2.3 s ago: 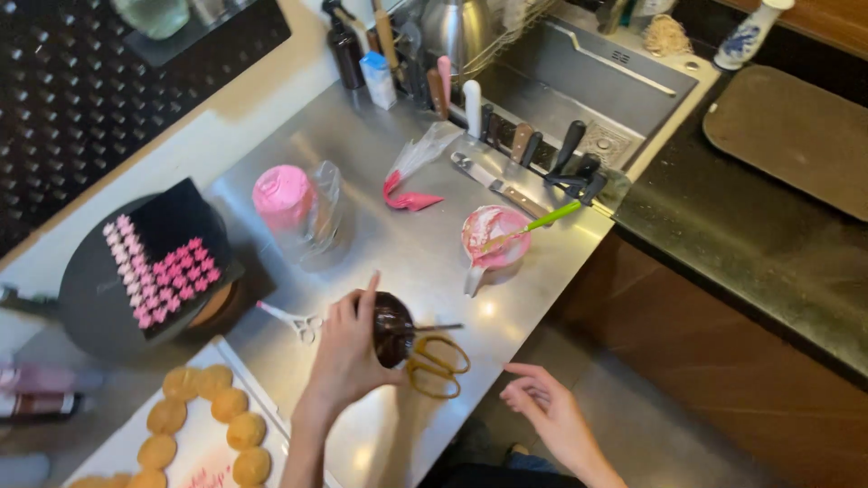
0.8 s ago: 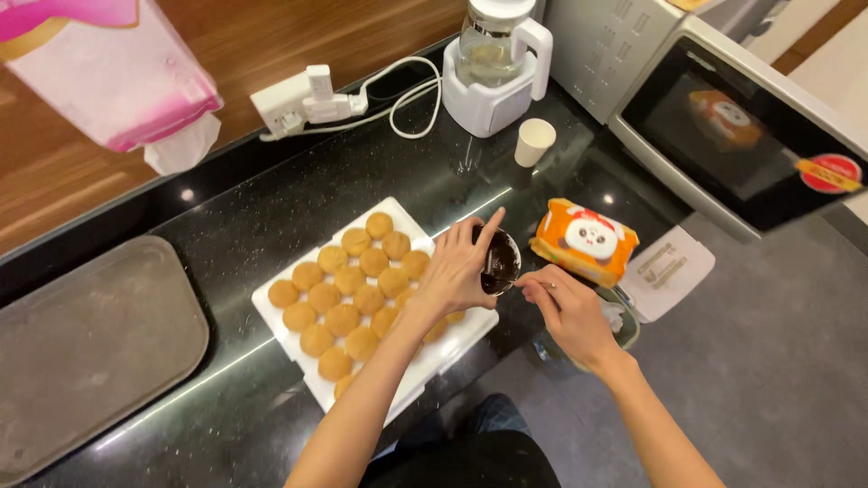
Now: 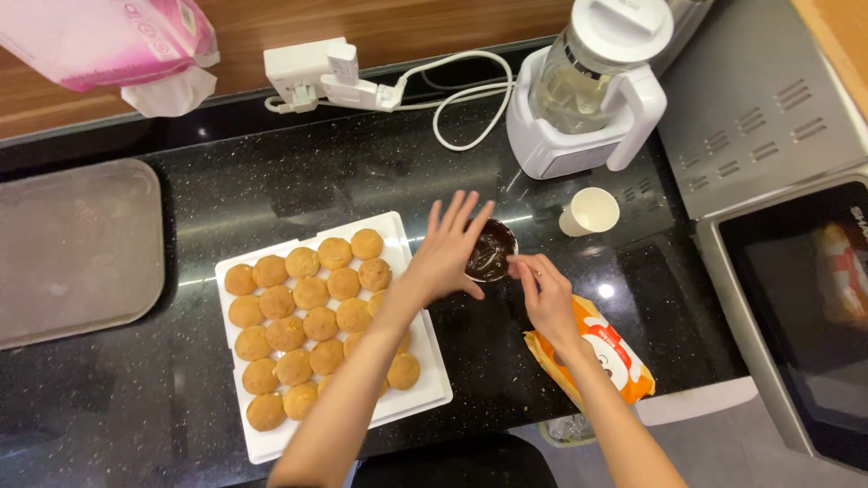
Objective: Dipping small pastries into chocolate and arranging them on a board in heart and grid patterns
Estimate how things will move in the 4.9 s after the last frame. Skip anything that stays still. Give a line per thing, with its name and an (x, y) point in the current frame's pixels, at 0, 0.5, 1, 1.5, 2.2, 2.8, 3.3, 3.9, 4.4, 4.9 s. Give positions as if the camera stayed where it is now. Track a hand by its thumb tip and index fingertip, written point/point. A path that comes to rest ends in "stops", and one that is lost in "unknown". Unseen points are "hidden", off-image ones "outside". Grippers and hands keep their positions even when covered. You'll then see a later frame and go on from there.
long metal spoon: (513, 263) (526, 266) (530, 258) (248, 285) (222, 300) (293, 268) (494, 277) (517, 276) (524, 263) (267, 287)
round golden pastry: (241, 279) (241, 279) (249, 274) (157, 292) (142, 290) (217, 280) (242, 279) stops
round golden pastry: (270, 271) (270, 271) (270, 271) (270, 271) (270, 271) (270, 271) (270, 271) (279, 267) (189, 240) (146, 281)
left hand: (483, 310)/(498, 213) (401, 442)/(409, 434) (260, 292)/(245, 259) (141, 283)/(156, 282) (124, 287)/(149, 282) (225, 277)/(211, 274) (238, 275)/(230, 276) (291, 278)/(279, 255) (181, 240)/(190, 228) (118, 279)/(149, 269)
right hand: (523, 265)/(508, 264) (550, 261)/(529, 262) (565, 272)/(553, 270) (290, 282)/(280, 287) (241, 308)/(236, 306) (349, 269)/(336, 271) (540, 285)/(523, 278) (552, 277)/(531, 274) (548, 274)/(542, 272) (287, 301)/(279, 299)

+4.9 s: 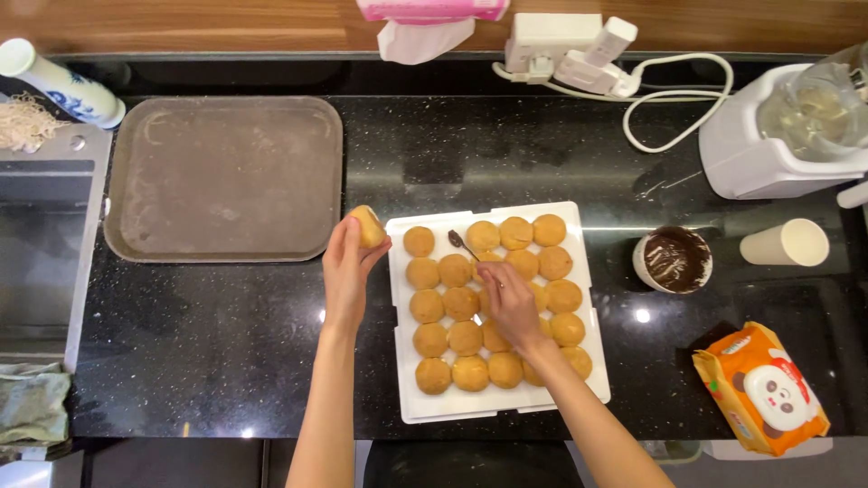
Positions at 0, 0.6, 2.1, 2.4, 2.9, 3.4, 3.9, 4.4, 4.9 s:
long metal spoon: (473, 256) (469, 257) (689, 287) (708, 295) (681, 289) (531, 246) (498, 251) (539, 243) (614, 248)
round golden pastry: (365, 226) (368, 223) hidden hidden (447, 237) stops
round golden pastry: (483, 237) (483, 237) (483, 237) (480, 234) (433, 188) (377, 201) (382, 202) (432, 197) (481, 230)
left hand: (351, 220)/(363, 215) (369, 215)/(367, 202) (495, 241)/(478, 220) (489, 250)/(477, 224) (410, 174)/(429, 180) (379, 194)/(379, 190) (382, 192)/(384, 184) (449, 204)/(426, 179) (489, 248)/(486, 217)
right hand: (487, 273)/(479, 270) (479, 272)/(470, 268) (703, 300)/(691, 293) (754, 310)/(718, 300) (691, 309)/(691, 300) (563, 259)/(539, 267) (507, 271)/(501, 266) (581, 253)/(556, 252) (675, 276)/(652, 271)

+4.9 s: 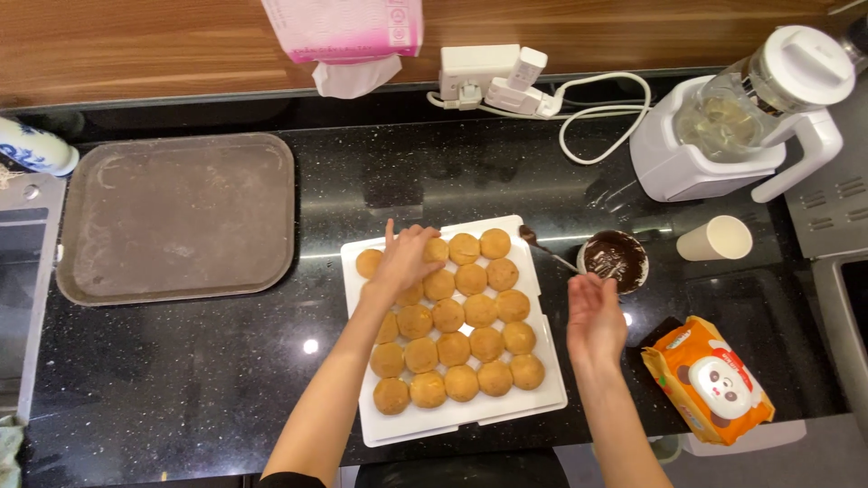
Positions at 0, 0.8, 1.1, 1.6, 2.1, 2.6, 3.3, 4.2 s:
long metal spoon: (557, 259) (638, 290) (636, 292) (614, 265) (480, 267) (484, 264) (557, 254) (642, 294)
round golden pastry: (464, 248) (463, 249) (466, 225) (397, 214) (363, 224) (392, 221) (464, 237) hidden
left hand: (444, 267)/(439, 237) (477, 264)/(466, 238) (479, 231)/(462, 213) (369, 203)/(399, 210) (355, 215)/(363, 211) (397, 220)/(384, 205) (477, 252)/(465, 220) (507, 256)/(494, 227)
right hand: (614, 281)/(593, 277) (670, 297)/(644, 295) (680, 310)/(657, 301) (652, 275)/(627, 272) (486, 280)/(479, 276) (488, 277)/(482, 272) (619, 273)/(593, 269) (674, 300)/(649, 299)

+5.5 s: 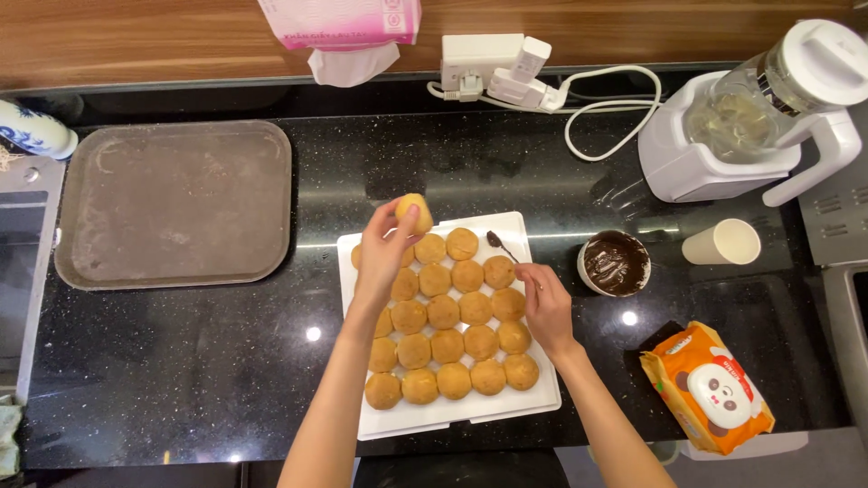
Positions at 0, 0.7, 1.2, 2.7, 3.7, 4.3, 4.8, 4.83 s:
long metal spoon: (514, 259) (537, 250) (585, 250) (659, 277) (377, 311) (423, 294) (512, 283) (533, 285)
round golden pastry: (414, 213) (463, 212) (497, 229) (495, 238) stops
round golden pastry: (375, 288) (375, 288) (375, 288) (369, 282) (304, 287) (321, 283) (366, 285) (369, 285)
left hand: (415, 208)/(405, 196) (481, 218)/(457, 194) (506, 244)/(501, 213) (388, 295)/(356, 268) (285, 282)/(306, 277) (314, 279)/(314, 275) (376, 285)/(356, 276) (374, 284)/(356, 277)
right hand: (524, 271)/(515, 271) (563, 263)/(547, 263) (641, 275)/(615, 270) (686, 307)/(675, 298) (388, 328)/(381, 325) (461, 291)/(439, 293) (568, 304)/(556, 303) (589, 306)/(576, 307)

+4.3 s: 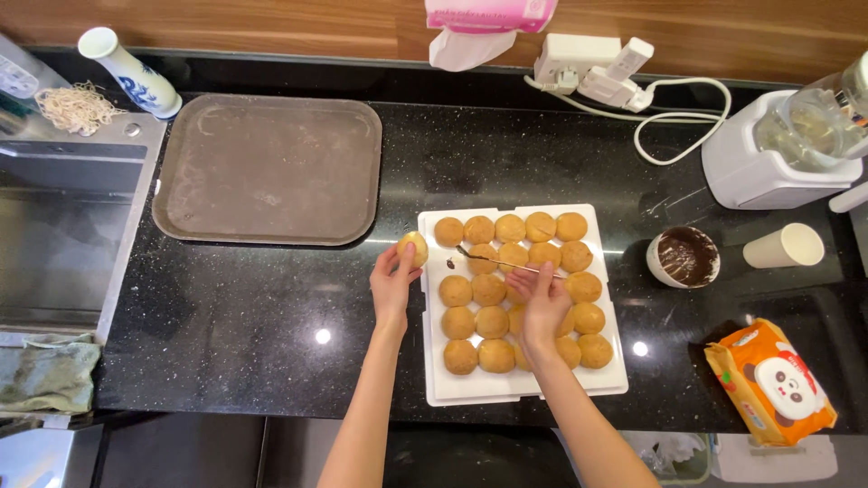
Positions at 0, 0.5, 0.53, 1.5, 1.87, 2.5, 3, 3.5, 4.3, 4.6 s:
long metal spoon: (511, 266) (588, 268) (609, 270) (739, 293) (695, 294) (480, 312) (468, 313) (489, 303) (665, 290) (729, 277)
round golden pastry: (412, 249) (447, 259) stops
round golden pastry: (454, 290) (454, 290) (454, 290) (459, 291) (426, 273) (398, 282) (401, 281) (411, 280) (455, 291) (454, 289)
left hand: (413, 242)/(402, 244) (459, 258)/(437, 250) (457, 257)/(437, 251) (482, 306)/(453, 277) (446, 273)/(420, 267) (383, 281)/(396, 276) (387, 276)/(399, 274) (407, 278)/(405, 272) (460, 289)/(443, 285) (459, 285)/(438, 284)
right hand: (551, 264)/(526, 267) (644, 289)/(632, 288) (665, 292)/(652, 293) (783, 301)/(751, 293) (706, 311)/(703, 302) (496, 327)/(487, 325) (477, 332)/(471, 326) (510, 317)/(497, 316) (722, 315)/(704, 312) (750, 285)/(733, 281)

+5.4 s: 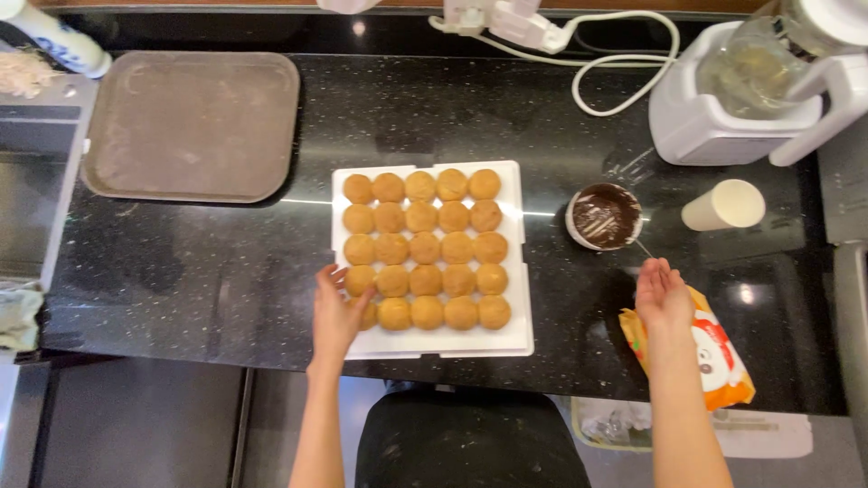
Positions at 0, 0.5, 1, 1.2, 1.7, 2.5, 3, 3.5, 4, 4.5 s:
long metal spoon: (646, 251) (570, 251) (357, 311) (350, 311) (383, 299) (475, 277) (626, 250) (649, 252) (641, 253) (354, 349)
round golden pastry: (359, 281) (339, 273) (297, 279) (296, 276) (302, 274) (355, 282) stops
round golden pastry: (365, 314) (365, 314) (365, 314) (365, 314) (365, 314) (365, 314) (365, 314) (358, 317) (310, 301) (283, 313)
left hand: (372, 289)/(335, 268) (344, 281)/(324, 264) (269, 280)/(291, 270) (266, 278)/(291, 265) (282, 273)/(300, 266) (362, 294)/(341, 271) (345, 285)/(334, 276) (377, 330)/(344, 299) (288, 302)/(311, 298) (257, 321)/(280, 304)
right hand: (677, 271)/(662, 261) (610, 266)/(592, 261) (365, 329)/(358, 322) (357, 327)/(351, 322) (405, 312)/(394, 308) (507, 296)/(503, 293) (657, 254)/(642, 249) (684, 254)/(653, 253) (658, 276)/(650, 269) (363, 369)/(357, 363)

